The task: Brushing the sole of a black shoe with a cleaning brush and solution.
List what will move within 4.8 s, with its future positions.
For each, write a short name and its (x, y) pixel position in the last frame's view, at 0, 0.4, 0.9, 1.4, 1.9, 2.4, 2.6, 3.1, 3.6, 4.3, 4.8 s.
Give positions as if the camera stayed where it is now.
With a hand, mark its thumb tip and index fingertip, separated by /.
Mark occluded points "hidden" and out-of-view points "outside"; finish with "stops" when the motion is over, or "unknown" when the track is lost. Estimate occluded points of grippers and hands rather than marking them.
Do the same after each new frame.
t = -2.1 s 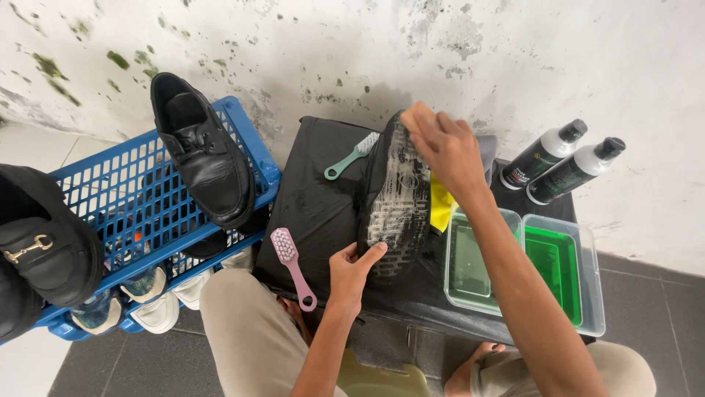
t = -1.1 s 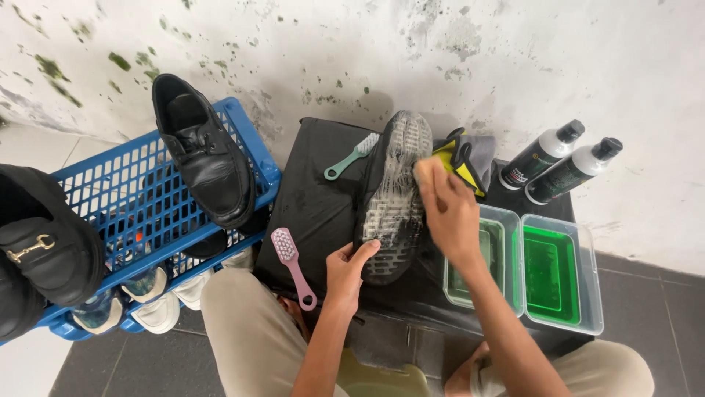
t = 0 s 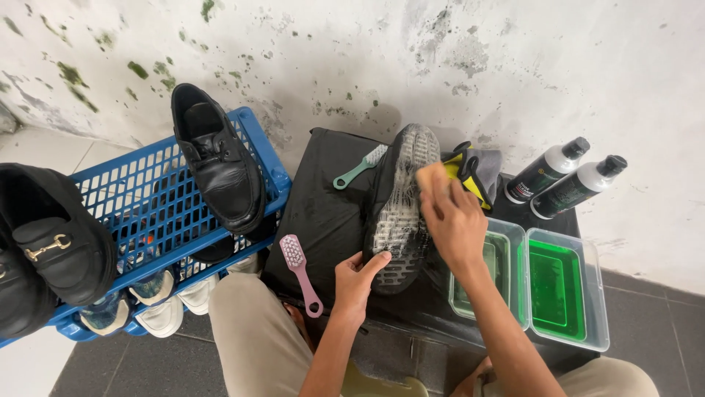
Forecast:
wooden cleaning brush: (434, 184) (437, 193) (414, 215) (425, 169) (411, 237) (424, 217) (438, 186) (412, 269) (422, 268) (418, 198) (452, 267)
left hand: (386, 256)/(375, 255) (387, 255)/(375, 253) (392, 250)/(378, 248) (393, 250)/(375, 249) (385, 251)/(376, 251) (379, 249)/(372, 254) (380, 251)/(373, 255) (381, 247)/(362, 275) (377, 252)/(373, 256) (380, 257)/(369, 254) (385, 255)/(360, 258)
right hand: (424, 195)/(432, 179) (432, 207)/(433, 194) (410, 226)/(410, 212) (420, 180)/(422, 163) (408, 254)/(404, 233) (421, 232)/(421, 209) (431, 203)/(437, 181) (403, 289)/(416, 262) (418, 283)/(422, 264) (416, 214)/(415, 196) (453, 296)/(454, 253)

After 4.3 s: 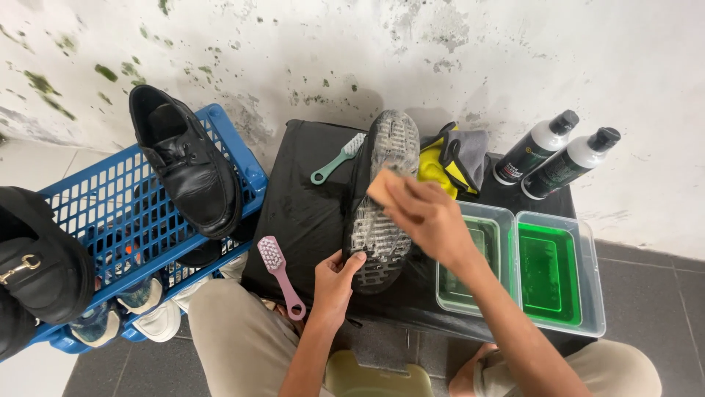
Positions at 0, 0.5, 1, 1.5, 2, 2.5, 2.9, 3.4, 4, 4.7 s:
wooden cleaning brush: (391, 192) (426, 266) (554, 260) (540, 264) (564, 261) (577, 263) (588, 265) (407, 251) (381, 277) (387, 278)
left hand: (361, 254)/(352, 250) (363, 253)/(339, 257) (365, 254)/(355, 268) (365, 254)/(357, 260) (365, 254)/(342, 272) (364, 252)/(348, 272) (363, 254)/(348, 258) (354, 257)/(355, 255) (349, 261)/(351, 254) (354, 250)/(337, 273)
right hand: (390, 208)/(387, 190) (429, 297)/(428, 250) (542, 267)/(568, 257) (527, 266)/(549, 264) (551, 268)/(577, 255) (586, 258)/(585, 253) (604, 276)/(576, 236) (415, 275)/(414, 237) (396, 287)/(381, 268) (390, 306)/(393, 276)

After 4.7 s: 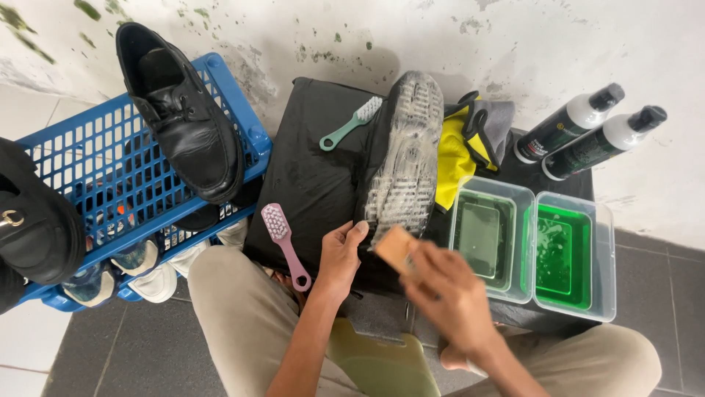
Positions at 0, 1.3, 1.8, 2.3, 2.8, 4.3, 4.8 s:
wooden cleaning brush: (402, 254) (431, 235) (395, 286) (421, 254) (432, 223) (381, 173) (377, 247)
left hand: (366, 223)/(347, 246) (363, 223)/(354, 235) (362, 222)/(340, 250) (363, 223)/(341, 250) (364, 223)/(354, 235) (368, 263)/(359, 218) (355, 260)/(359, 219)
right hand: (403, 283)/(409, 252) (423, 255)/(436, 229) (392, 307)/(408, 280) (405, 276)/(429, 250) (419, 235)/(443, 216) (383, 194)/(380, 175) (387, 257)/(377, 241)

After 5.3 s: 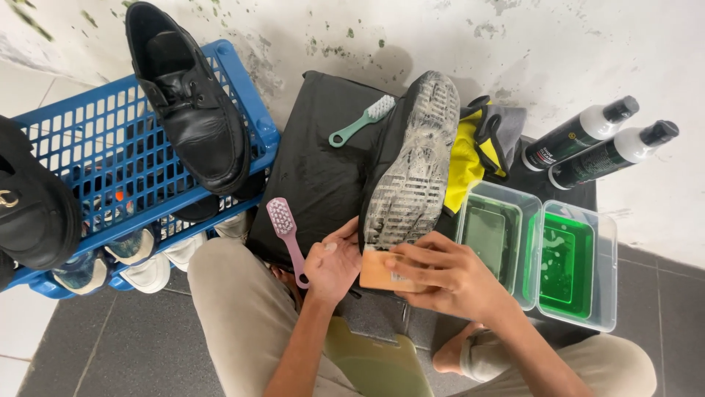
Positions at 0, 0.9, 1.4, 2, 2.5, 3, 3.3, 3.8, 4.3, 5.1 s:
wooden cleaning brush: (389, 271) (387, 271) (405, 221) (407, 249) (391, 284) (388, 280) (412, 269) (398, 266) (438, 215) (418, 225)
left hand: (335, 248)/(362, 215) (365, 221)/(368, 224) (363, 222)/(366, 221) (361, 214)/(361, 225) (364, 215)/(369, 215) (365, 217)/(368, 213) (364, 218)/(363, 210) (365, 217)/(369, 211) (365, 219)/(368, 212) (379, 230)/(378, 214)
right hand: (396, 280)/(387, 267) (397, 278)/(387, 266) (407, 242)/(408, 229) (400, 271)/(409, 247) (397, 299)/(396, 279) (387, 295)/(403, 279) (395, 285)/(418, 269) (392, 281)/(413, 264) (426, 229)/(447, 216) (412, 244)/(426, 219)

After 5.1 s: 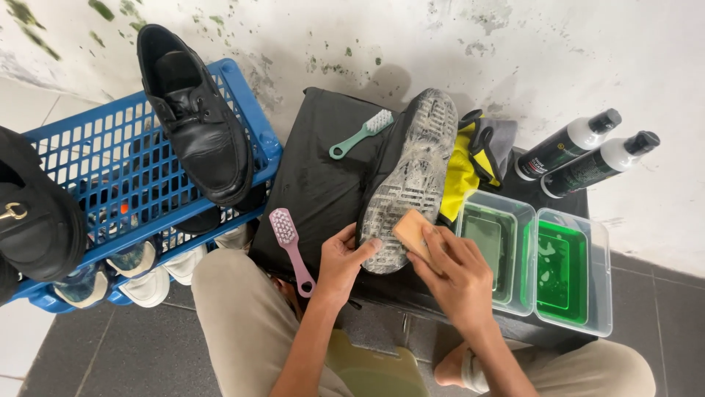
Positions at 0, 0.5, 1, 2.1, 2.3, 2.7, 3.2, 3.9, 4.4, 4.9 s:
wooden cleaning brush: (419, 236) (434, 155) (426, 161) (424, 168) (445, 137) (436, 193) (455, 176) (441, 214) (441, 187) (447, 182)
left hand: (380, 241)/(378, 226) (383, 234)/(373, 218) (382, 230)/(375, 221) (385, 233)/(379, 223) (384, 235)/(382, 232) (383, 238)/(372, 226) (384, 237)/(362, 224) (386, 239)/(383, 226) (386, 235)/(375, 225) (384, 236)/(375, 225)
right hand: (412, 254)/(426, 230) (431, 174)/(437, 148) (433, 183)/(426, 155) (432, 193)/(425, 163) (443, 169)/(448, 137) (439, 221)/(445, 190) (451, 198)/(465, 174) (436, 238)/(449, 209) (440, 214)/(452, 182) (447, 211)/(454, 177)

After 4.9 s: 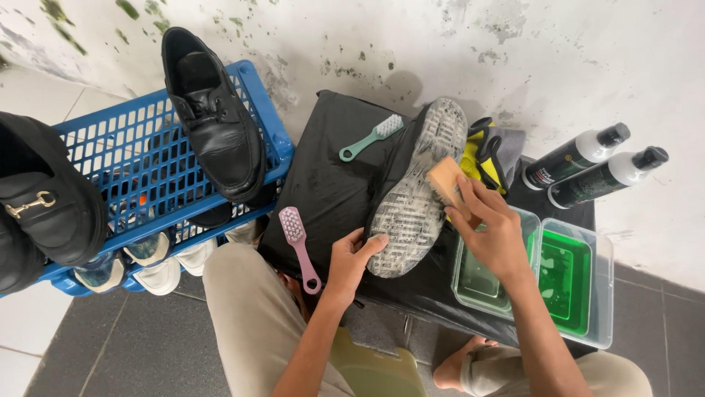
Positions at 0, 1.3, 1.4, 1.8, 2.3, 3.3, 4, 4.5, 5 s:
wooden cleaning brush: (452, 185) (451, 219) (449, 222) (459, 215) (461, 183) (450, 182) (428, 206) (441, 185) (455, 181)
right hand: (451, 213)/(458, 181) (461, 249)/(449, 222) (462, 253)/(449, 223) (466, 243)/(461, 205) (458, 213)/(468, 182) (451, 211)/(461, 183) (436, 230)/(437, 194) (447, 211)/(454, 179) (454, 212)/(460, 181)

